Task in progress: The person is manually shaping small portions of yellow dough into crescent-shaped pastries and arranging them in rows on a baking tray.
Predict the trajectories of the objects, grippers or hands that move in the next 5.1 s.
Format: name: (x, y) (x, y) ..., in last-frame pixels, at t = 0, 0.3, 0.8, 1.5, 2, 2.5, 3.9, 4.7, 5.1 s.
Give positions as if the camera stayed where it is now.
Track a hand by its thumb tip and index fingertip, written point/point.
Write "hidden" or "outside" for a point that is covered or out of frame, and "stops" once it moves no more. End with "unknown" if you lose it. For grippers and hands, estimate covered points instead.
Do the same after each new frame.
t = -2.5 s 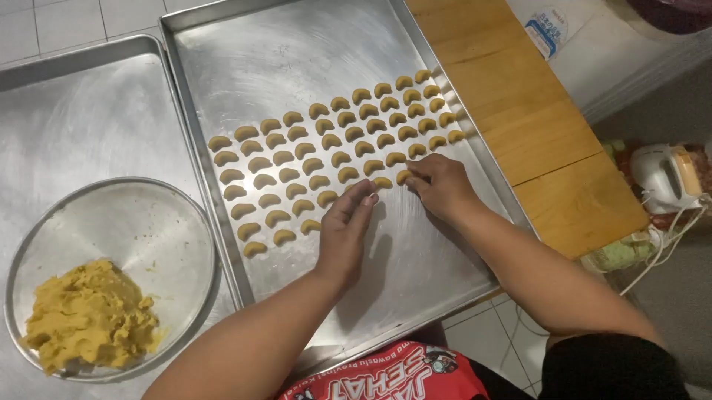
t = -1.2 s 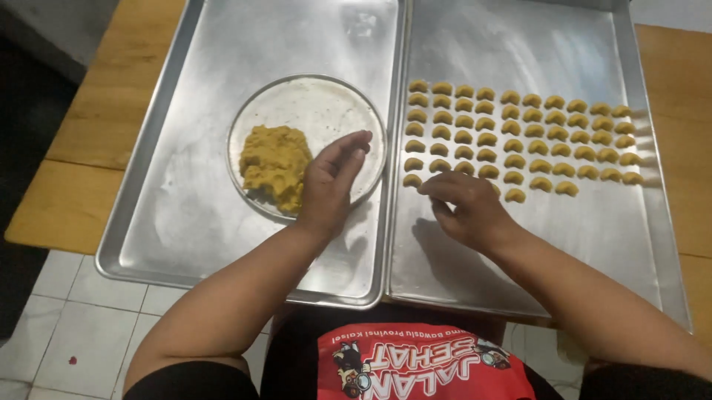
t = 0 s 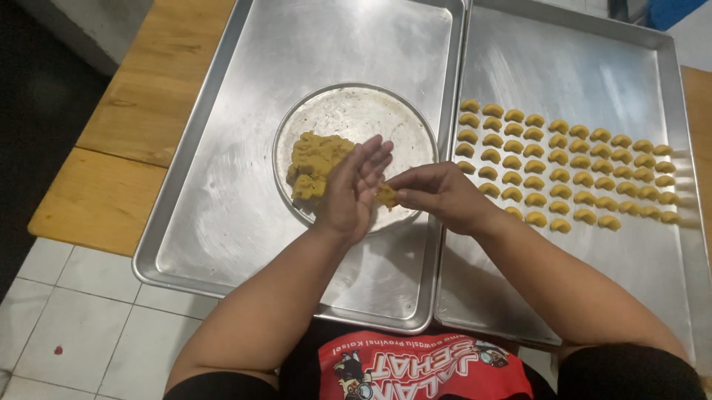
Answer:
small yellow dough piece: (386, 196) (383, 197) (377, 200) (335, 178) hidden hidden hidden hidden hidden
left hand: (359, 146)/(379, 138) (368, 153)/(400, 153) (341, 154)/(410, 151) (261, 145)/(347, 110) (368, 158)/(448, 159) (486, 164)/(549, 196) (464, 167)/(563, 198) (465, 188)/(533, 183) (467, 190)/(533, 182)
right hand: (396, 197)/(385, 185) (375, 202)/(365, 200) (382, 205)/(374, 192) (358, 181)/(345, 177) (410, 237)/(423, 142) (453, 302)/(491, 193) (514, 258)/(532, 162) (455, 323)/(481, 228) (457, 298)/(492, 186)

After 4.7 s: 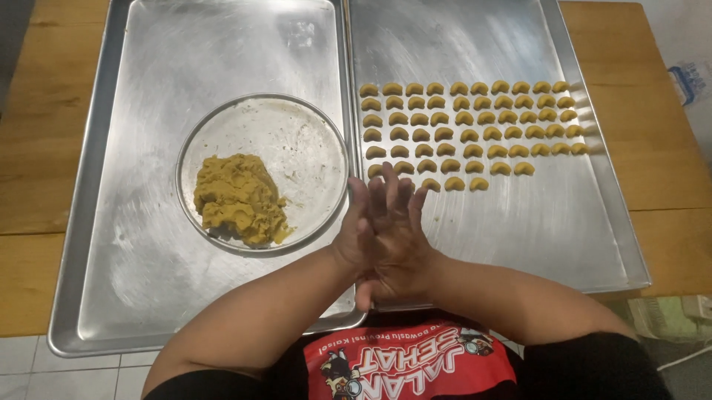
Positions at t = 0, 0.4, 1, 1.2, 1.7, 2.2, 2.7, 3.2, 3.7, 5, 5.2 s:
small yellow dough piece: hidden hidden hidden hidden hidden hidden hidden (400, 220) (400, 228) (573, 209) (623, 174)
left hand: (348, 182)/(409, 160) (344, 185)/(412, 158) (345, 180)/(413, 166) (334, 186)/(408, 159) (340, 195)/(404, 161) (342, 199)/(391, 164) (356, 199)/(387, 159) (340, 185)/(412, 174) (336, 183)/(399, 166) (534, 188)/(507, 177) (585, 196)/(557, 189)
right hand: (359, 319)/(350, 222) (354, 294)/(354, 178) (364, 310)/(361, 209) (402, 218)/(431, 123) (400, 219)/(433, 125) (389, 232)/(433, 134) (383, 222)/(441, 129) (410, 205)/(457, 116) (390, 242)/(393, 215) (532, 214)/(533, 198) (592, 180)/(601, 167)

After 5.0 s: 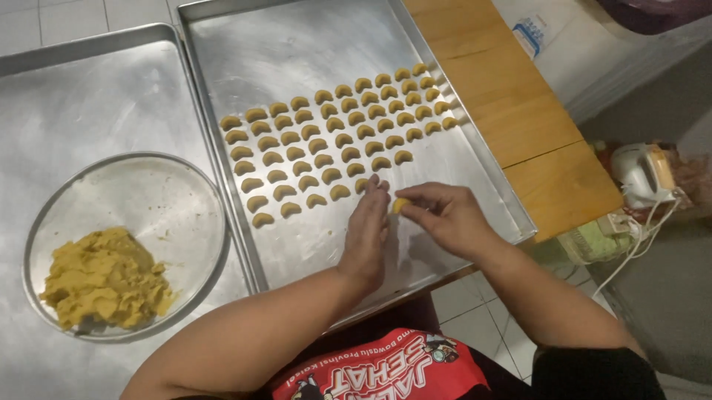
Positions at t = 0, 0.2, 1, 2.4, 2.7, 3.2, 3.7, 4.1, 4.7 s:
small yellow dough piece: (400, 206) (455, 154) (457, 143) stops
small yellow dough piece: hidden hidden hidden hidden hidden (127, 302) (56, 318) (73, 319) (147, 305)
left hand: (376, 190)/(370, 179) (440, 177)/(427, 173) (464, 180)/(446, 173) (39, 290)/(32, 267) (73, 279)/(60, 257) (76, 276)/(134, 239) outside/(30, 255) outside/(55, 246) (47, 301)/(133, 245)
right hand: (400, 209)/(396, 193) (455, 156)/(457, 142) (464, 144)/(459, 135) (154, 279)/(105, 271) (149, 274)/(143, 274) (128, 300)/(116, 296) (152, 297)/(147, 289) (162, 292)/(158, 290) (102, 288)/(80, 240)

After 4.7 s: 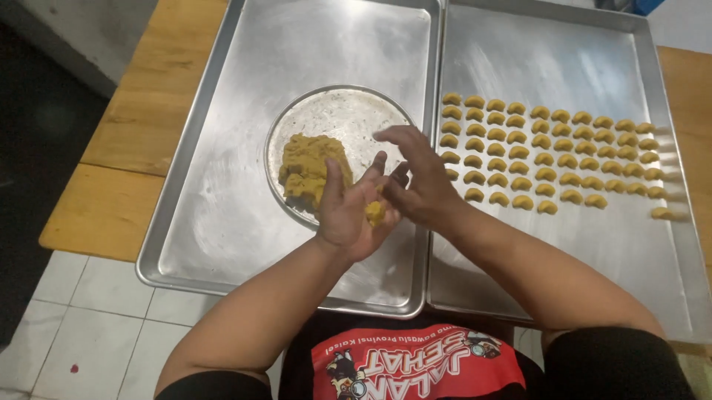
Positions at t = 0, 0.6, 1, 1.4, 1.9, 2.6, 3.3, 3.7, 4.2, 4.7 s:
small yellow dough piece: (375, 211) hidden hidden hidden hidden hidden hidden hidden hidden (484, 212)
left hand: (323, 170)/(385, 160) (436, 187)/(512, 150) (494, 151)/(572, 176) (491, 155)/(577, 168) (455, 166)/(522, 178) (486, 168)/(550, 160) (478, 164)/(537, 162) (490, 164)/(549, 158) (487, 197)/(550, 151) (450, 153)/(523, 163)
right hand: (373, 181)/(376, 137) (453, 294)/(481, 196) (469, 299)/(509, 193) (479, 282)/(526, 168) (499, 227)/(533, 142) (489, 209)/(553, 147) (464, 283)/(525, 187) (489, 233)/(549, 154) (479, 226)/(538, 155) (524, 200)/(556, 141)

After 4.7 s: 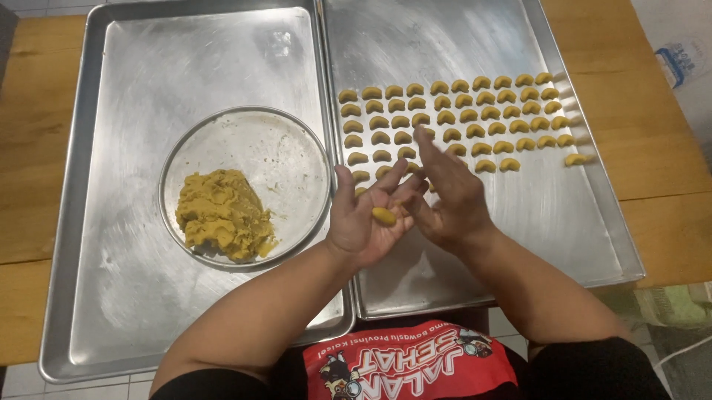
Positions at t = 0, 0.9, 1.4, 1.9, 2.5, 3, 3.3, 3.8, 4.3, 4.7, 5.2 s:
small yellow dough piece: (384, 216) (427, 225) (506, 198) (556, 157) (554, 158) stops
left hand: (327, 168)/(409, 157) (412, 194)/(407, 163) (485, 178)/(476, 169) (553, 191)/(536, 178) (553, 191)/(530, 184) (487, 187)/(477, 177) (364, 196)/(365, 180) (358, 211)/(365, 196) (296, 191)/(308, 172) (141, 193)/(146, 173) (168, 189)/(177, 172)
right hand: (401, 204)/(419, 134) (422, 225)/(418, 214) (504, 201)/(508, 193) (554, 158)/(559, 150) (562, 158)/(563, 151) (522, 158)/(534, 148) (428, 217)/(420, 217) (441, 249)/(430, 250) (420, 251)/(410, 246) (261, 224)/(251, 215) (245, 221)/(233, 219)

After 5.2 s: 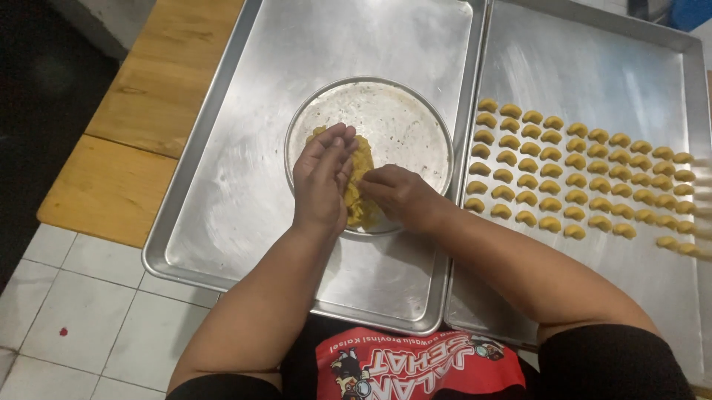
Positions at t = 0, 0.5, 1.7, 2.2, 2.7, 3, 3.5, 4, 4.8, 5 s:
small yellow dough piece: hidden (392, 191) hidden hidden (516, 256) hidden hidden hidden hidden hidden
left hand: (340, 140)/(344, 126) (369, 157)/(405, 152) (424, 169)/(483, 183) (472, 178)/(550, 194) (476, 190)/(532, 194) (459, 188)/(528, 194) (477, 190)/(556, 207) (485, 206)/(545, 209) (492, 206)/(557, 203) (495, 206)/(553, 200)
right hand: (366, 193)/(356, 186) (395, 197)/(391, 175) (423, 303)/(438, 217) (465, 291)/(511, 200) (490, 241)/(550, 183) (464, 339)/(492, 252) (476, 317)/(521, 213) (478, 229)/(553, 186) (479, 335)/(530, 247) (515, 243)/(587, 171)

